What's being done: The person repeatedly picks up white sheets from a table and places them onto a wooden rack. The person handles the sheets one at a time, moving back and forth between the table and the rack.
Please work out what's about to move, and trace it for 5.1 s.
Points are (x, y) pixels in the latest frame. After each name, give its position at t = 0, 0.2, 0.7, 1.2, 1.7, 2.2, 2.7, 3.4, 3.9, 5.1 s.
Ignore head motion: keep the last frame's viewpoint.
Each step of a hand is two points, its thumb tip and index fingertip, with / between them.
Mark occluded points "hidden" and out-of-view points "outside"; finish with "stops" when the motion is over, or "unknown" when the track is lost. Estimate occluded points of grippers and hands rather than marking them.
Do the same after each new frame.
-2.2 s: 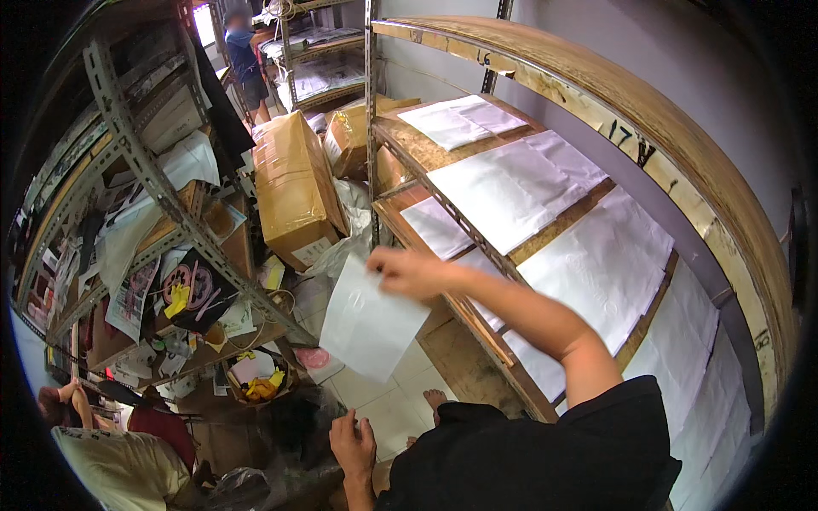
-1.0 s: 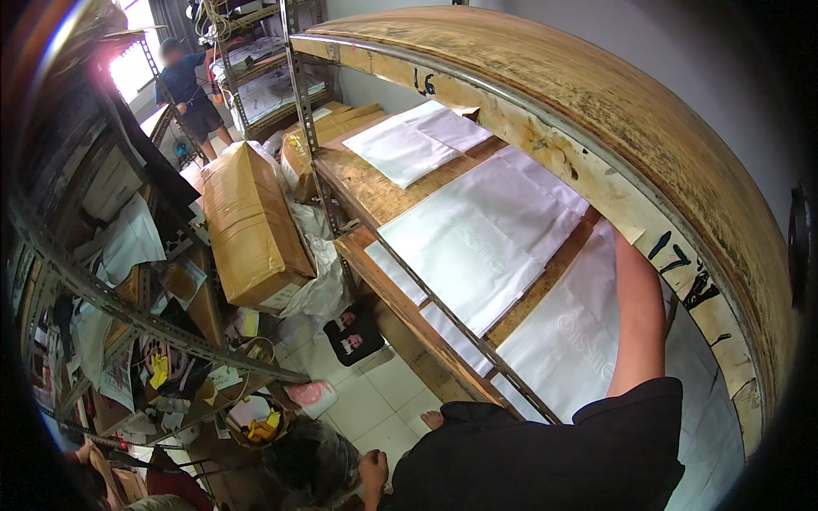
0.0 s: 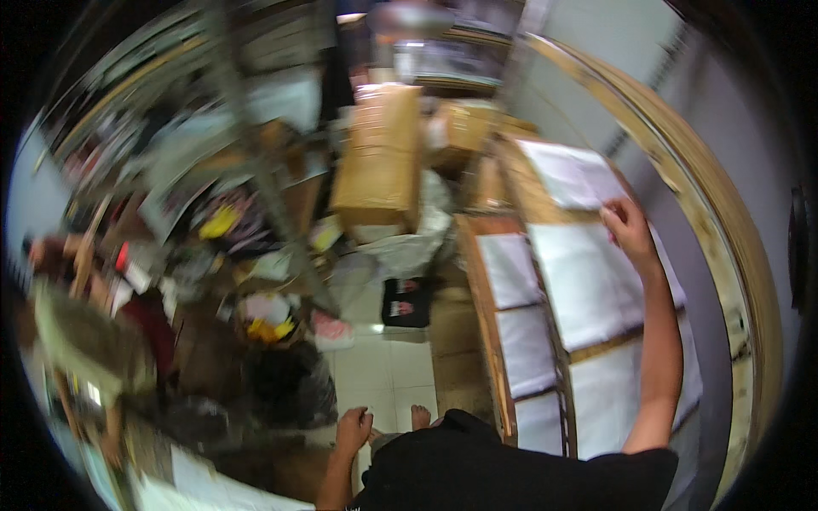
white printed sheet: hidden hidden hidden hidden hidden outside (212, 449) (473, 266) (625, 269) (625, 274)
left hand: (369, 415)/(365, 409) (346, 424)/(338, 416) (250, 505)/(234, 505) outside outside outside (260, 457)/(256, 453) (332, 428)/(327, 417) (338, 420)/(336, 411) (344, 425)/(342, 417)
right hand: (604, 211)/(604, 211) (489, 218)/(481, 207) (338, 365)/(342, 366) (416, 377)/(416, 372) (396, 405)/(397, 398) (394, 396)/(397, 392) (272, 453)/(264, 441) (547, 247)/(554, 235) (654, 299)/(658, 300) (634, 260)/(638, 262)

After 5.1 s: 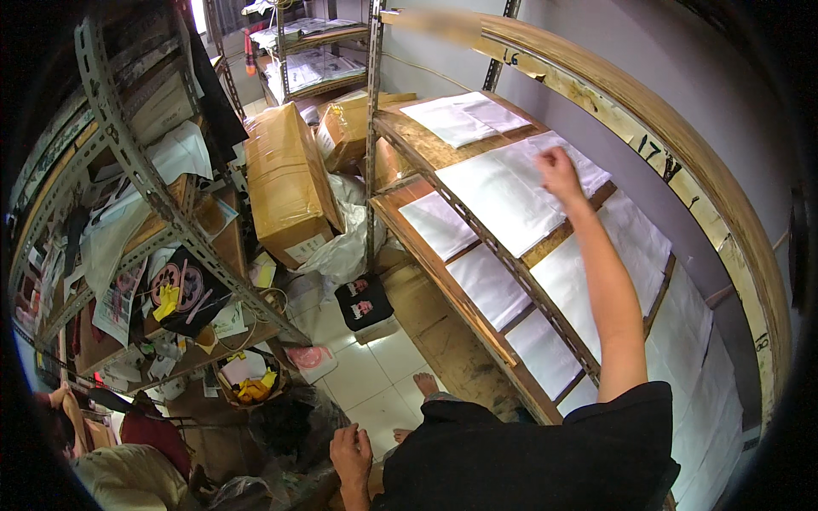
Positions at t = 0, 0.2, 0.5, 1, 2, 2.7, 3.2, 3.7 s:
white printed sheet: hidden hidden hidden hidden hidden outside (272, 499) (281, 450)
left hand: (361, 432)/(355, 427) (357, 435)/(351, 429) (342, 464)/(333, 461) outside outside outside (329, 490)/(314, 488) (311, 431)/(307, 413)
right hand: (534, 159)/(538, 159) (402, 191)/(404, 188) (326, 346)/(338, 349) (370, 393)/(395, 395) (378, 385)/(379, 384) (364, 416)/(365, 412) (301, 476)/(299, 474) (335, 427)/(327, 424)

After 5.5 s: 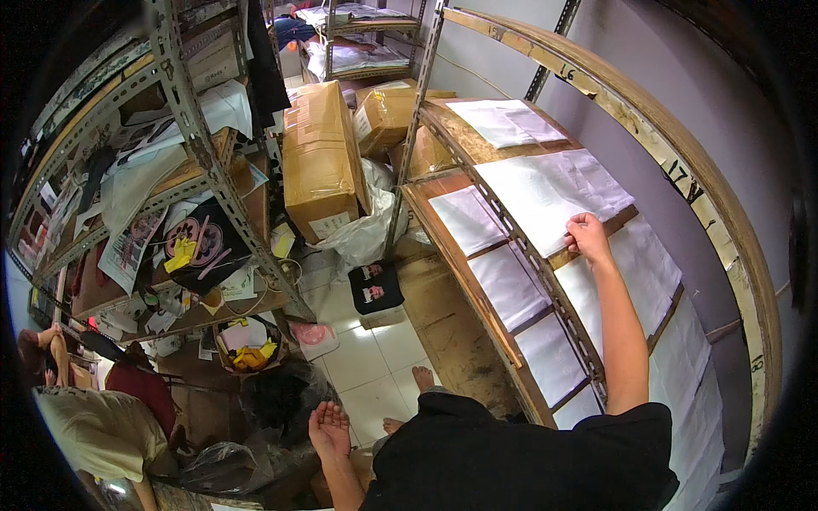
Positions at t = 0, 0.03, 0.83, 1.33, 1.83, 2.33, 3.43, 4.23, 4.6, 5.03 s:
white printed sheet: hidden hidden hidden hidden hidden hidden (285, 400) (499, 57) (523, 92) (523, 90)
left hand: (311, 412)/(323, 405) (311, 412)/(323, 405) (310, 410)/(322, 404) (306, 418)/(316, 411) outside/(300, 502) outside (310, 419)/(302, 418) (381, 405)/(378, 408) (371, 407)/(371, 412) (368, 398)/(372, 406)
right hand: (568, 223)/(570, 221) (568, 224)/(570, 222) (574, 231)/(574, 233) (482, 221)/(480, 220) (366, 381)/(368, 381) (358, 389)/(363, 386) (290, 414)/(296, 409) (528, 110)/(530, 111) (556, 140)/(557, 143) (552, 142)/(552, 143)

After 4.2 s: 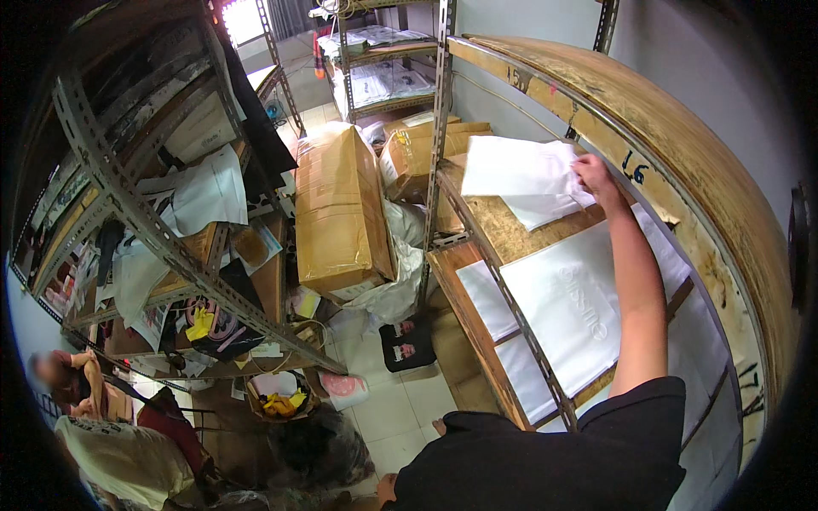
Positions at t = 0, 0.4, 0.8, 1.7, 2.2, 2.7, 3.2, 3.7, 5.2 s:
white printed sheet: (518, 167) (561, 173) (560, 173) hidden hidden hidden hidden hidden (574, 173)
left hand: (398, 474)/(395, 476) (390, 471)/(390, 475) (387, 466)/(390, 473) (380, 453)/(378, 453) outside outside outside outside (378, 486)/(373, 484)
right hand: (571, 163)/(573, 163) (603, 189)/(605, 192) (599, 192)/(599, 193) (491, 155)/(497, 161) (299, 371)/(301, 369) (388, 447)/(394, 444) (402, 424)/(405, 420) (397, 431)/(404, 425) (523, 179)/(529, 168)

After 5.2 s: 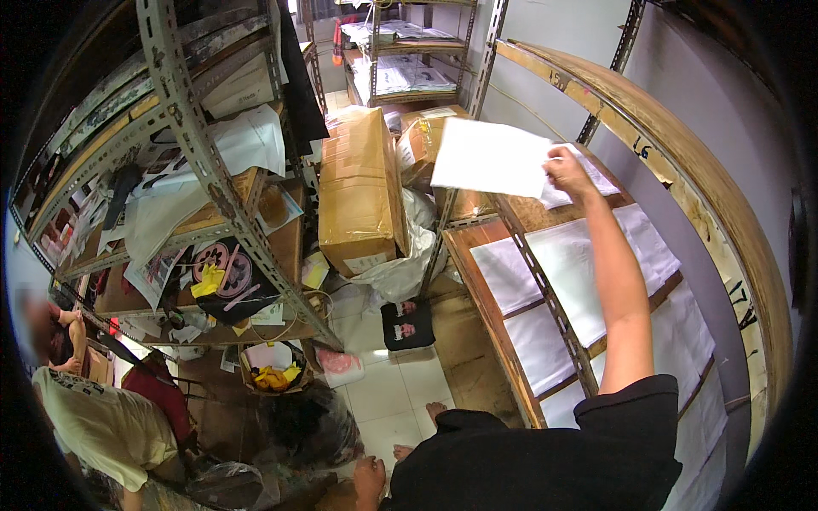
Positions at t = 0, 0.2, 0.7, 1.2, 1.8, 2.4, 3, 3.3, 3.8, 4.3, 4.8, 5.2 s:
white printed sheet: (492, 157) (536, 156) (538, 172) (537, 173) stops
left hand: (379, 461)/(373, 458) (390, 460)/(385, 458) (383, 452)/(377, 452) (388, 458)/(384, 458) (386, 456)/(381, 456) (325, 495)/(316, 493) outside outside outside outside outside (322, 504)/(320, 491)
right hand: (542, 164)/(546, 157) (568, 170)/(575, 167) (565, 189)/(571, 190) (565, 196)/(569, 197) (540, 171)/(545, 172) (355, 329)/(355, 329) (381, 414)/(382, 407) (414, 390)/(414, 386) (390, 415)/(392, 411) (400, 422)/(404, 416) outside (293, 505)/(288, 504)

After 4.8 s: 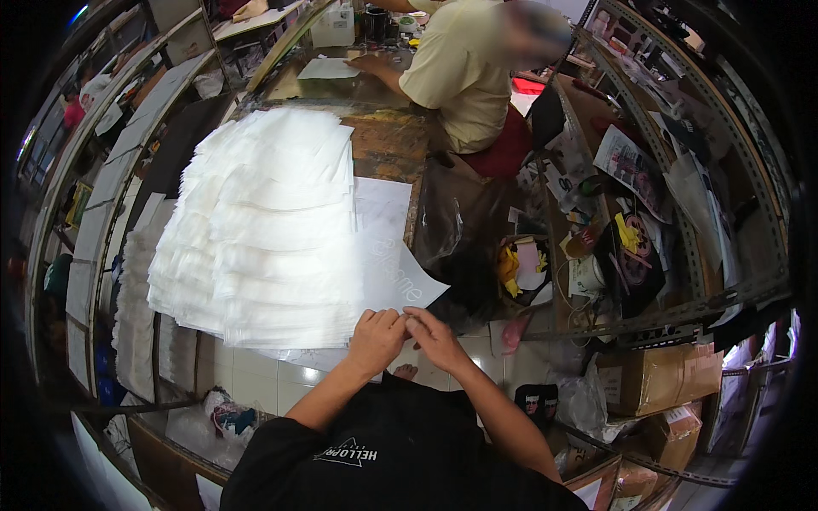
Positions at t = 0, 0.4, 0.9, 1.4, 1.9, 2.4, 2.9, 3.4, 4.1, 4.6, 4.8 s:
white printed sheet: (396, 275) (441, 302) (487, 333) (528, 373) (603, 456) outside outside outside outside hidden hidden
left hand: (404, 330)/(403, 325) (458, 341)/(471, 341) (450, 300)/(474, 297) (439, 324)/(450, 328) (405, 386)/(402, 390) (397, 392)/(392, 393) (395, 392)/(391, 393) (401, 392)/(396, 393) (454, 401)/(456, 395) (349, 272)/(348, 257) (326, 242)/(326, 230)
right hand: (411, 323)/(408, 310) (482, 323)/(481, 316) (517, 388)/(517, 383) (527, 401)/(536, 399) (569, 497)/(571, 497) outside outside outside (560, 454)/(565, 454) (460, 390)/(461, 388) (461, 388)/(462, 386)

